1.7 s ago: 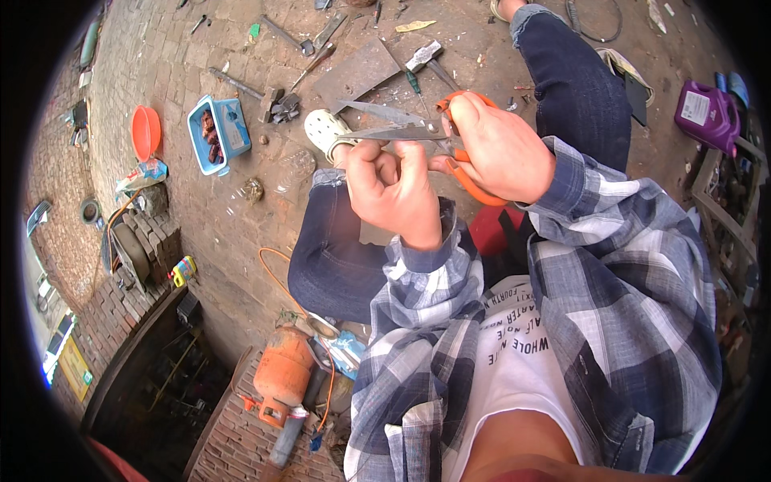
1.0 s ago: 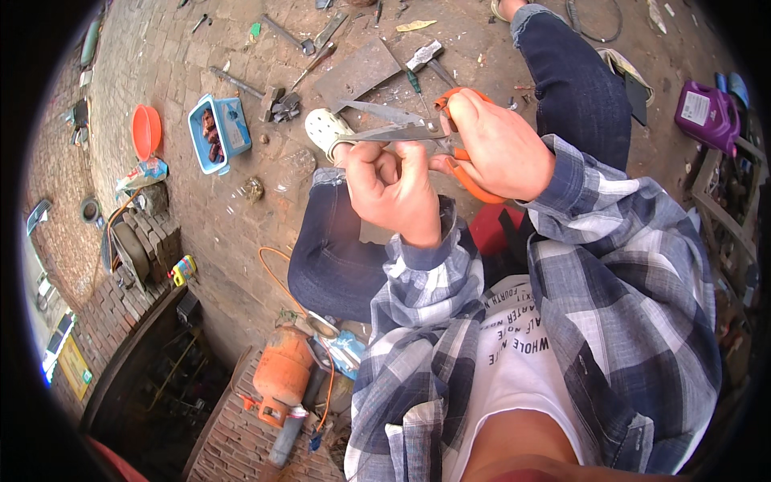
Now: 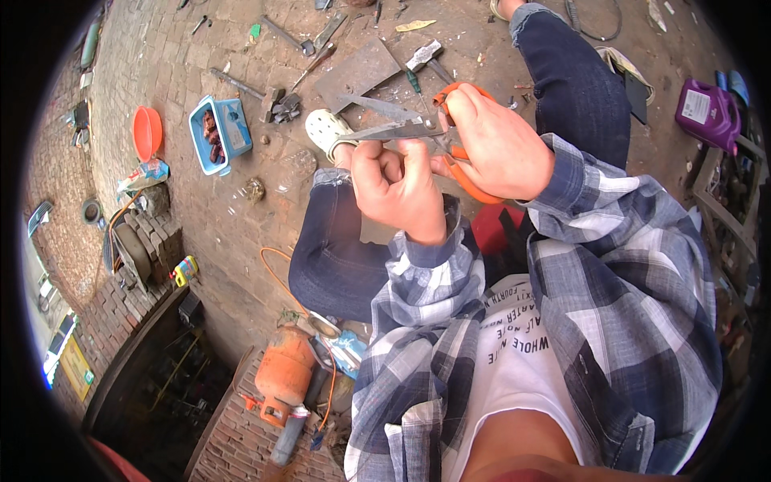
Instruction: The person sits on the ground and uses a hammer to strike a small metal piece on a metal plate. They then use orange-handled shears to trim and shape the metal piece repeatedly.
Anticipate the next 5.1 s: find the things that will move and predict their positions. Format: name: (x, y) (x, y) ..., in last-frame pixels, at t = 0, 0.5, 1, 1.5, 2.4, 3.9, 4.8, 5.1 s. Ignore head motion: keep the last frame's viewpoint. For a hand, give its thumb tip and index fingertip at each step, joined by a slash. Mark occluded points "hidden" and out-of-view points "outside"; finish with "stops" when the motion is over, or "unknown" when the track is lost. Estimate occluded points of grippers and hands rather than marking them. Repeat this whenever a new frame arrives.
orange-handled shears: (434, 128) (433, 128) (430, 130) (442, 128) (548, 88) (569, 198) (490, 257) (511, 222)
small metal piece: hidden hidden hidden hidden hidden (468, 243) (477, 293) (458, 262)
left hand: (395, 139)/(389, 138) (393, 138)/(387, 139) (401, 139)/(388, 140) (386, 129)/(385, 126) outside (472, 251)/(456, 247) (480, 295)/(469, 283) (460, 274)/(455, 263)
right hand: (438, 164)/(449, 105) (438, 165)/(449, 106) (430, 169)/(448, 120) (428, 157)/(451, 131) (566, 81)/(520, 129) (498, 250)/(504, 225) (473, 290)/(475, 293) (469, 259)/(479, 262)

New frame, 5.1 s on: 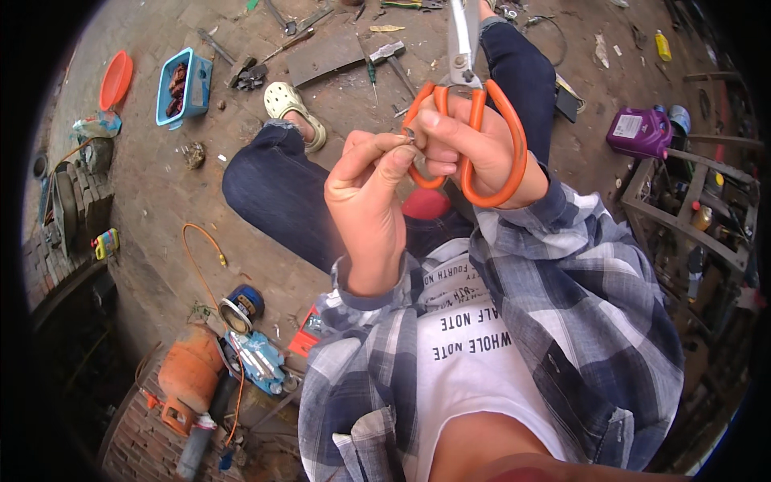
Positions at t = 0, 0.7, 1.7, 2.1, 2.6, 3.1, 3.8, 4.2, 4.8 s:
orange-handled shears: (463, 87) (436, 142) (386, 173) (385, 183) (386, 186) (402, 178) (400, 161) (467, 96) (462, 90)
small metal piece: (410, 135) (373, 140) (348, 162) (351, 169) (349, 170) (342, 155) (355, 152) (378, 159) (382, 155)
left hand: (410, 153)/(406, 141) (369, 152)/(364, 143) (331, 176)/(332, 157) (344, 178)/(341, 165) (341, 182)/(337, 163) (336, 165)/(340, 152) (341, 164)/(354, 153) (362, 166)/(374, 158) (382, 164)/(378, 135)
right hand: (424, 119)/(429, 140) (404, 181)/(420, 134) (380, 236)/(399, 163) (379, 246)/(400, 177) (385, 232)/(408, 185) (390, 218)/(405, 175) (385, 193)/(404, 176) (401, 148)/(396, 135) (398, 150)/(407, 133)

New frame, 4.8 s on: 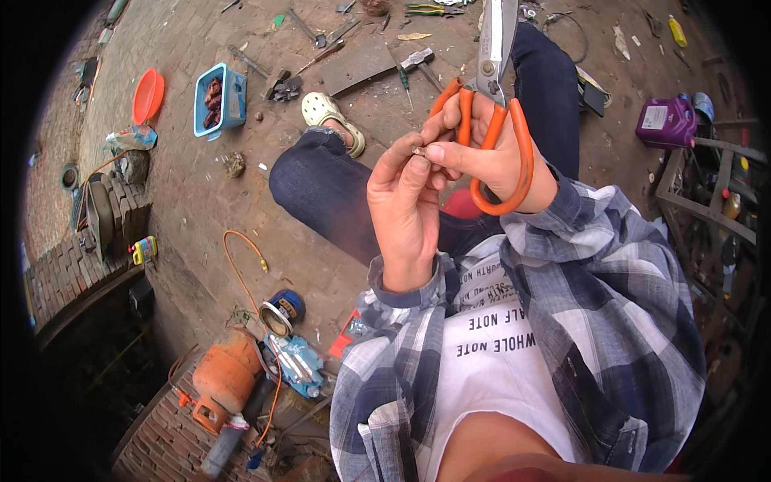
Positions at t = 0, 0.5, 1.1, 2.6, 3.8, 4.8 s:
orange-handled shears: (488, 88) (477, 96) (432, 164) (427, 165) (430, 171) (434, 166)
small metal piece: (419, 152) (418, 150) (394, 152) (388, 161) (387, 160) hidden
left hand: (420, 161)/(414, 134) (410, 161)/(416, 137) (386, 164)/(382, 148) (376, 169)/(370, 148) (384, 165)/(376, 155) (395, 172)/(380, 162)
right hand: (434, 146)/(441, 132) (429, 153)/(445, 144) (422, 209)/(448, 156) (439, 194)/(445, 149) (431, 214)/(454, 160) (432, 207)/(459, 151)

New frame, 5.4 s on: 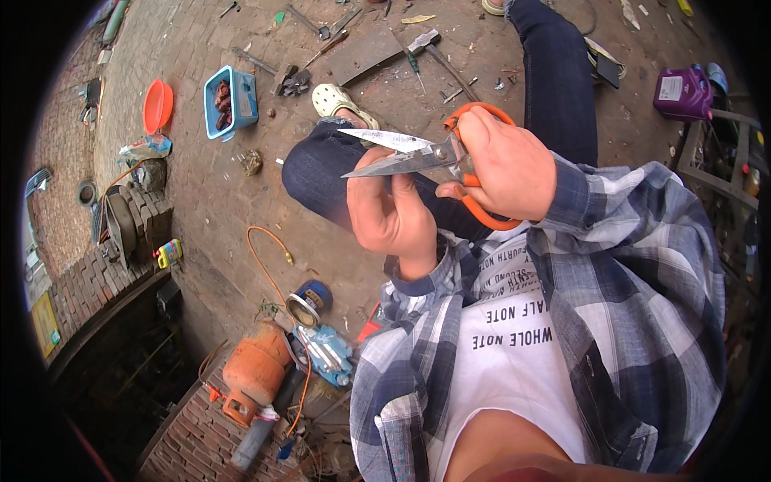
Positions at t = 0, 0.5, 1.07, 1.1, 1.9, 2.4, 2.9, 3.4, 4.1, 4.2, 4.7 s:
right hand: (445, 196)/(467, 134) (446, 190)/(467, 134) (448, 190)/(464, 133) (449, 189)/(465, 134) (444, 200)/(461, 135) (443, 197)/(462, 138) (446, 194)/(463, 136) (444, 181)/(462, 129) (444, 187)/(465, 136) (445, 184)/(466, 133) (451, 169)/(460, 125)

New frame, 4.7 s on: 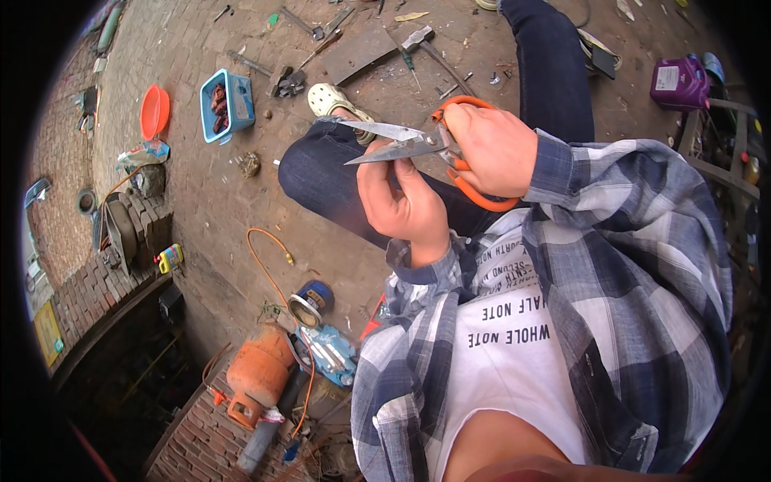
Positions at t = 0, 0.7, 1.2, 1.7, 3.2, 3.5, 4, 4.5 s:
orange-handled shears: (436, 141) (435, 135) (432, 135) (442, 138) (451, 142) (451, 144) (447, 140) (443, 139)
left hand: (398, 152)/(384, 140) (402, 146)/(396, 136) (404, 148)/(398, 138) (398, 146)/(396, 134) (408, 158)/(400, 151) (407, 157)/(399, 151) (402, 155)/(397, 149) (396, 151)/(394, 146)
right hand: (448, 166)/(456, 122) (444, 164)/(455, 113) (447, 159)/(454, 123) (444, 171)/(454, 130) (464, 188)/(466, 121) (465, 191)/(472, 128) (456, 176)/(471, 118) (456, 171)/(470, 128)

